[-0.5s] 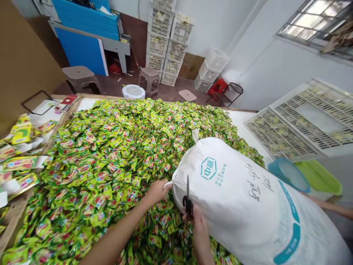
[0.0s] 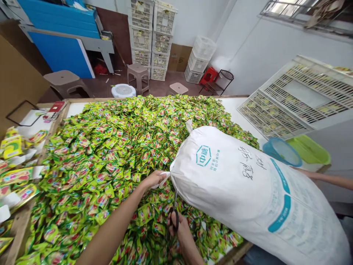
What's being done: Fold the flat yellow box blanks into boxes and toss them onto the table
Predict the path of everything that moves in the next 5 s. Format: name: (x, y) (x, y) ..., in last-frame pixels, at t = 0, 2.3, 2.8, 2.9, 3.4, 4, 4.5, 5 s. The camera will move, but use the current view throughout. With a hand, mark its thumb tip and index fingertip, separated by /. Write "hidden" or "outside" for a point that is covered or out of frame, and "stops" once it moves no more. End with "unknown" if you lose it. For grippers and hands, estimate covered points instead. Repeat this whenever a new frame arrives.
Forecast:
black-handled scissors: (175, 209) (173, 190) (169, 185) (169, 184) (169, 185) (169, 186) (170, 185) (181, 196)
large white woven sack: (254, 191) (249, 184) (250, 182) (250, 181) (249, 179) (248, 179) (247, 180) (244, 179)
left hand: (169, 173)/(167, 180) (166, 171)/(168, 174) (169, 175)/(173, 179) (169, 175)/(172, 179) (167, 175)/(170, 179) (166, 174)/(168, 177) (166, 175)/(168, 179) (163, 179)/(164, 180)
right hand: (171, 212)/(169, 220) (167, 188)/(173, 201) (164, 180)/(169, 196) (163, 180)/(167, 196) (164, 181)/(168, 194) (164, 183)/(170, 196) (166, 179)/(169, 195) (174, 194)/(181, 212)

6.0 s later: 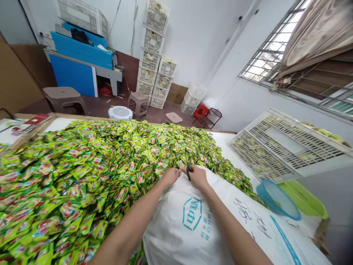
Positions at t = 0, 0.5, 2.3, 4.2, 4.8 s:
black-handled scissors: (188, 169) (183, 188) (155, 201) (162, 226) (166, 244)
large white woven sack: (226, 225) (213, 240) (203, 241) (211, 245) (223, 258)
left hand: (183, 172)/(179, 178) (163, 182)/(157, 190) (160, 191)/(160, 196) (144, 194)/(137, 205) (155, 212)/(154, 215)
right hand: (182, 168)/(191, 176) (177, 181)/(170, 194) (159, 187)/(148, 202) (157, 226)/(146, 242) (159, 242)/(150, 259)

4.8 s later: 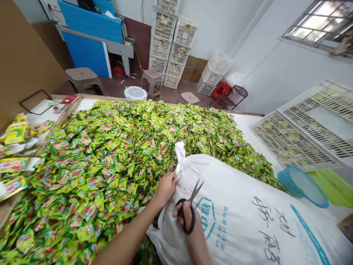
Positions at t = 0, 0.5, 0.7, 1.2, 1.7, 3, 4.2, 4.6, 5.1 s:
black-handled scissors: (190, 203) (187, 207) (182, 207) (169, 188) (168, 188) (186, 203) (184, 262) outside outside
large white woven sack: (245, 219) (246, 223) (244, 226) (242, 225) (239, 222) (239, 221) outside outside outside
left hand: (177, 180)/(175, 182) (164, 177)/(162, 181) (165, 178)/(163, 177) (169, 171)/(168, 179) (168, 171)/(167, 180) (153, 156)/(151, 165) (146, 229)/(145, 244) (144, 260)/outside outside
right hand: (184, 201)/(176, 212) (180, 204)/(174, 217) (175, 203)/(170, 218) (164, 180)/(163, 197) (165, 179)/(163, 197) (180, 200)/(175, 211) (172, 264)/outside outside outside

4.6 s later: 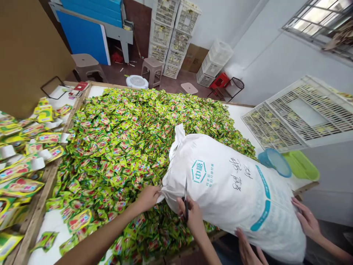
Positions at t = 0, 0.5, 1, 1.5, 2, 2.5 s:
black-handled scissors: (186, 201) (178, 198) (176, 194) (173, 198) (172, 204) (171, 210)
large white woven sack: (233, 193) (233, 186) (226, 186) (225, 188) (221, 188) (220, 188)
left hand: (159, 191)/(158, 197) (167, 202)/(169, 206) (168, 187)/(164, 193) (165, 190)/(166, 196) (167, 197)/(166, 196) (166, 197)/(166, 196)
right hand: (177, 199)/(180, 209) (171, 196)/(173, 204) (170, 193)/(170, 199) (168, 199)/(170, 205) unknown

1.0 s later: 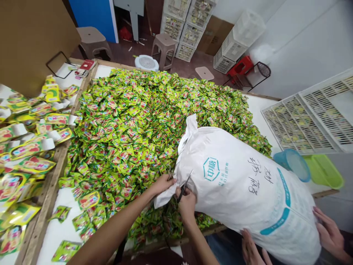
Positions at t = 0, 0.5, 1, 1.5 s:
black-handled scissors: (183, 188) (180, 192) (178, 198) (176, 203)
large white woven sack: (245, 190) (243, 192) (238, 192) (237, 191)
left hand: (175, 180)/(170, 185) (172, 183)/(172, 189) (174, 190)/(172, 189) (172, 189)/(172, 188)

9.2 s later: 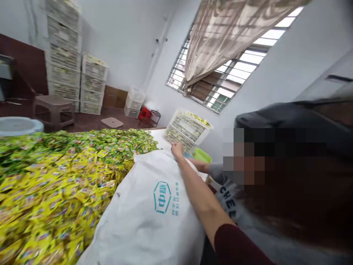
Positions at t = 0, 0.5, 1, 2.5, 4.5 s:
large white woven sack: (157, 213) (158, 195) (142, 181) (144, 177) (178, 181)
heap of yellow snack packets: (58, 202) (58, 202) (33, 234) (32, 225) (67, 244)
right hand: (171, 143)/(172, 148) (157, 150)/(158, 152) (145, 155)/(151, 154) (94, 192)/(93, 180) (169, 199)/(168, 200)

